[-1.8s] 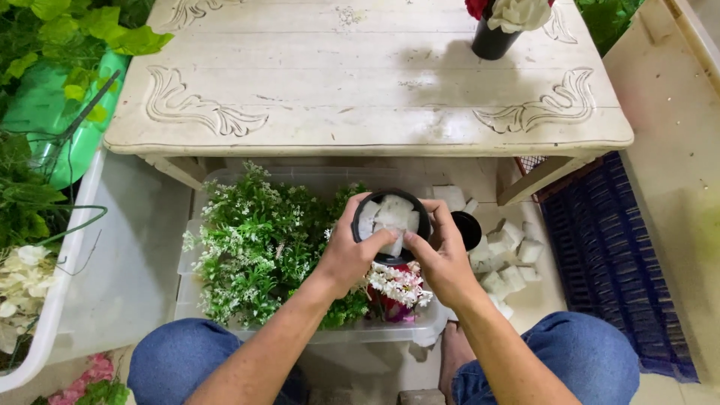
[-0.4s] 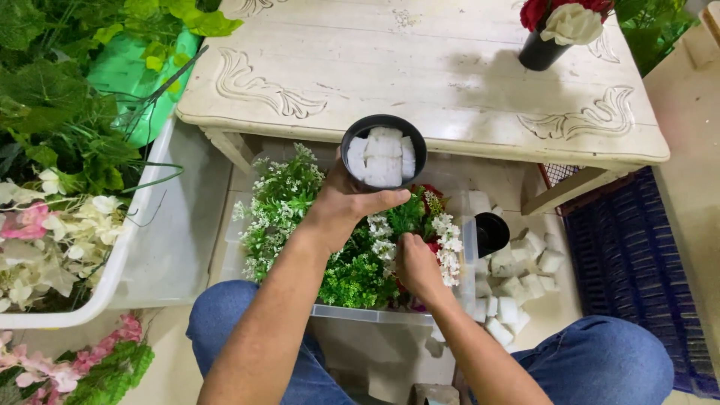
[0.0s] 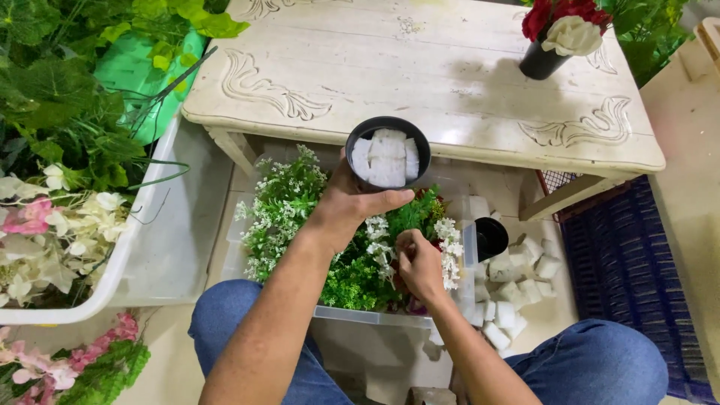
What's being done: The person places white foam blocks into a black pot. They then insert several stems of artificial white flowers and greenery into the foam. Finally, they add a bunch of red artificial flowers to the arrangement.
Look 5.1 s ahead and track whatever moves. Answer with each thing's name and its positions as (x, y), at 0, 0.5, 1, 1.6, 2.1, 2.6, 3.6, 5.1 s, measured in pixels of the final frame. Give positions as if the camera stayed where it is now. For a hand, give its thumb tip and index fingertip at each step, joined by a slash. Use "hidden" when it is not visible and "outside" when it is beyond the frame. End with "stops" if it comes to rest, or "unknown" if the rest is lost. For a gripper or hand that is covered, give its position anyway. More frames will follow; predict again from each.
black pot with white foam blocks: (387, 154) (389, 158) (390, 159) (393, 164) (361, 145) (353, 146) (304, 132) (307, 126)
white flower spike: (449, 250) (449, 250) (460, 224) (458, 259) stops
dark green foliage sprig: (414, 213) (414, 213) (414, 213) (414, 213) (409, 204) (391, 214) (391, 214) hidden
left hand: (420, 198)/(387, 142) (415, 202)/(386, 142) (414, 202)/(390, 146) (419, 203)/(392, 149) (386, 188)/(355, 134) (381, 184)/(346, 134) (338, 165)/(295, 118) (338, 161)/(302, 122)
right hand: (402, 250)/(400, 243) (393, 268)/(398, 269) (456, 253)/(455, 253) (414, 270)/(415, 252) (416, 250)/(417, 237) (413, 271)/(412, 249) (330, 222)/(331, 200) (369, 247)/(368, 236)

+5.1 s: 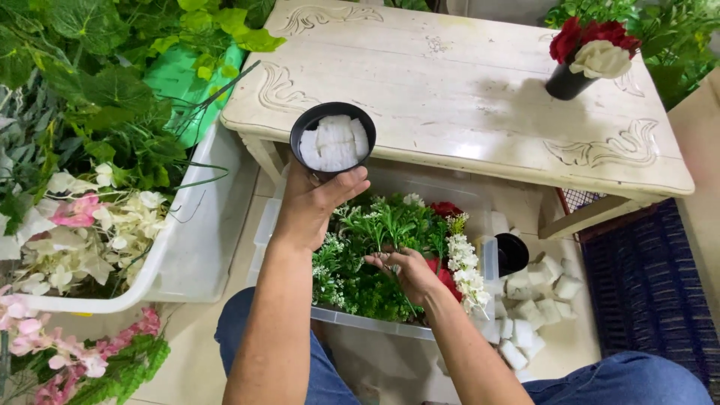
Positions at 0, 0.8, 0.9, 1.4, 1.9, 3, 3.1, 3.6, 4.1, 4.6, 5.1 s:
black pot with white foam blocks: (333, 139) (406, 200) (420, 214) (455, 245) (463, 254) (322, 156) (315, 156) (296, 135) (283, 134) stops
leafy sprig with tiny white blossoms: (390, 228) (542, 167) (535, 166) (557, 135) (590, 119) (421, 189) (406, 190) (360, 203) hidden hidden hidden
left hand: (361, 175)/(328, 135) (403, 245)/(406, 183) (425, 261)/(423, 202) (467, 288)/(457, 228) (479, 299)/(466, 238) (364, 183)/(317, 143) (361, 181)/(308, 138) (341, 156)/(290, 125) (334, 148)/(281, 123) (325, 151)/(273, 124) (330, 161)/(279, 124)
right hand: (384, 259)/(383, 248) (511, 221)/(507, 205) (506, 214)/(500, 201) (502, 208)/(505, 178) (523, 193)/(524, 168) (390, 229)/(389, 224) (376, 226)/(375, 225) (342, 230)/(361, 210) (336, 242)/(326, 231) (316, 284)/(313, 258) (374, 212)/(371, 204)

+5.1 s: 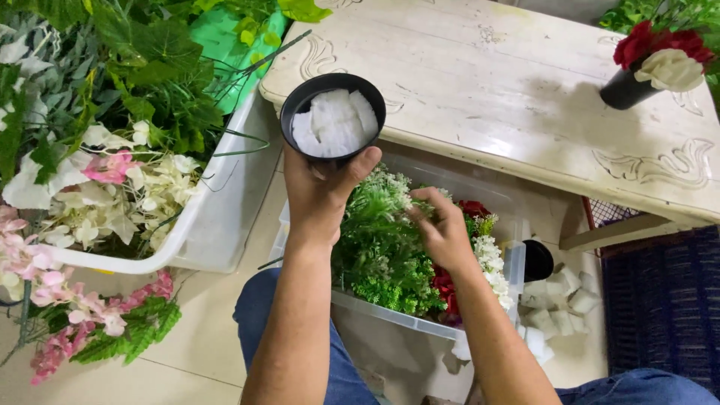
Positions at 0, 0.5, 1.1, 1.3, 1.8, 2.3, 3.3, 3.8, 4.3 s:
black pot with white foam blocks: (332, 118) (354, 128) (378, 142) (375, 139) (404, 153) (429, 175) (373, 148) (392, 152) (430, 189)
small green sprig with white tips: hidden hidden hidden (433, 229) (486, 167) (501, 158) hidden hidden hidden
forked green stem with white buds: hidden hidden hidden hidden hidden hidden hidden (424, 226) (534, 203)
left hand: (385, 153)/(330, 107) (401, 170)/(343, 116) (425, 179)/(369, 122) (425, 179)/(370, 119) (448, 194)/(397, 134) (458, 220)/(425, 159) (407, 203)/(379, 141) (427, 204)/(392, 134) (445, 241)/(440, 172)
right hand: (407, 209)/(406, 200) (487, 223)/(489, 216) (395, 255)/(403, 244) (385, 254)/(399, 245) (496, 248)/(486, 225) (497, 239)/(495, 229) (387, 267)/(389, 258) (403, 271)/(407, 239) (505, 264)/(515, 225)

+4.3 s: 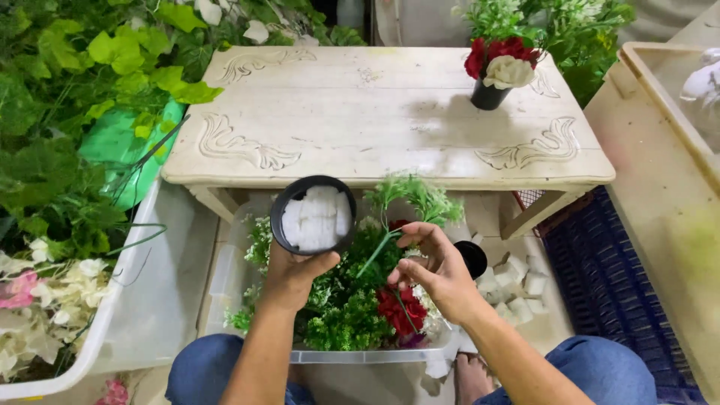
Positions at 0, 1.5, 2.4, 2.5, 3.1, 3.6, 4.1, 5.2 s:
black pot with white foam blocks: (313, 216) (404, 265) (412, 276) (412, 276) (418, 272) (414, 275) (413, 273) (410, 270)
forked green stem with white buds: (412, 205) (475, 151) (476, 130) (479, 131) (469, 126) (473, 125) (459, 131) (437, 142)
left hand: (337, 257)/(318, 200) (409, 308)/(405, 249) (428, 322)/(413, 259) (428, 320)/(412, 260) (431, 314)/(416, 264) (436, 316)/(411, 263) (434, 312)/(416, 269) (435, 302)/(416, 269)
right hand: (403, 263)/(404, 227) (429, 227)/(423, 208) (439, 204)/(426, 190) (437, 206)/(425, 191) (439, 201)/(434, 188) (436, 198)/(430, 182) (427, 204)/(422, 188) (419, 210)/(410, 205)

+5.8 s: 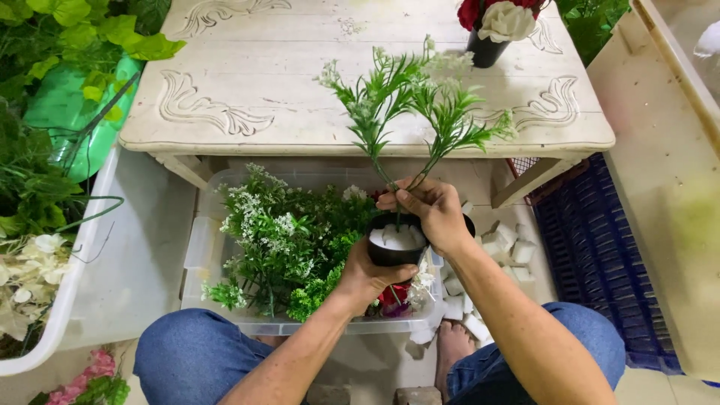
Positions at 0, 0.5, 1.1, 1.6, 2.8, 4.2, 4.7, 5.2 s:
black pot with white foam blocks: (397, 240) (396, 237) (395, 234) (395, 230) (310, 176) (256, 159) (211, 162) (229, 164)
forked green stem with white buds: (412, 113) (414, 114) (407, 116) (408, 108) (258, 32) (206, 82) (154, 94) (178, 90)
left hand: (423, 275)/(405, 240) (427, 274)/(406, 236) (428, 271)/(405, 231) (419, 269)/(400, 226) (346, 201)/(316, 160) (292, 181)/(260, 144) (244, 194)/(228, 152) (273, 186)/(236, 149)
right hand: (401, 192)/(392, 190) (396, 195)/(387, 192) (393, 197)/(387, 191) (396, 197)/(387, 191) (365, 255)/(362, 240) (292, 252)/(289, 232) (304, 221)/(315, 201) (346, 194)/(362, 185)

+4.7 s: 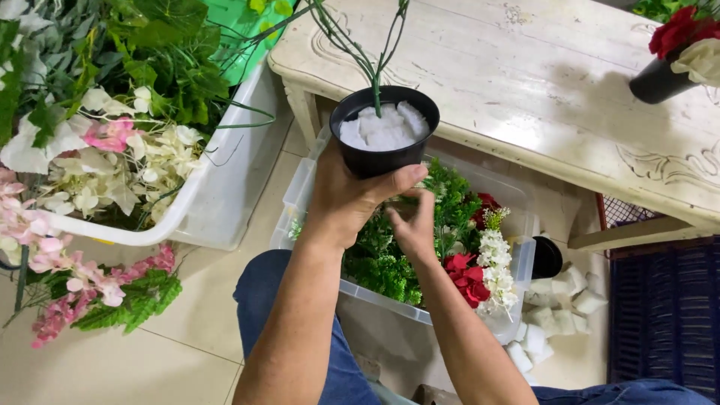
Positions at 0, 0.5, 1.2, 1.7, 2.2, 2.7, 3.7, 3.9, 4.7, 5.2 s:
black pot with white foam blocks: (384, 130) (393, 137) (406, 143) (428, 166) (479, 211) (481, 224) (491, 249) (493, 249) (494, 254) (494, 242)
forked green stem with white buds: (362, 39) (381, 41) (401, 38) outside (516, 52) (508, 75) (502, 113) (507, 111) (506, 115) (489, 100)
branching green stem with white buds: hidden hidden (427, 209) (536, 169) (665, 168) (699, 184) (698, 160) outside outside outside
left hand: (414, 178)/(397, 125) (445, 179)/(395, 122) (456, 185)/(405, 126) (488, 212)/(429, 146) (505, 262)/(492, 197) (502, 279)/(487, 203) (509, 301)/(493, 216) (511, 299)/(491, 218) (511, 302)/(490, 224) (509, 290)/(490, 211)
right hand: (390, 209)/(407, 192) (444, 197)/(464, 193) (400, 243)/(408, 235) (508, 213)/(507, 204) (572, 239)/(580, 214) (586, 236)/(594, 229) (584, 234)/(592, 210) (592, 232)/(604, 208) (601, 227)/(607, 214) (609, 225)/(608, 224)

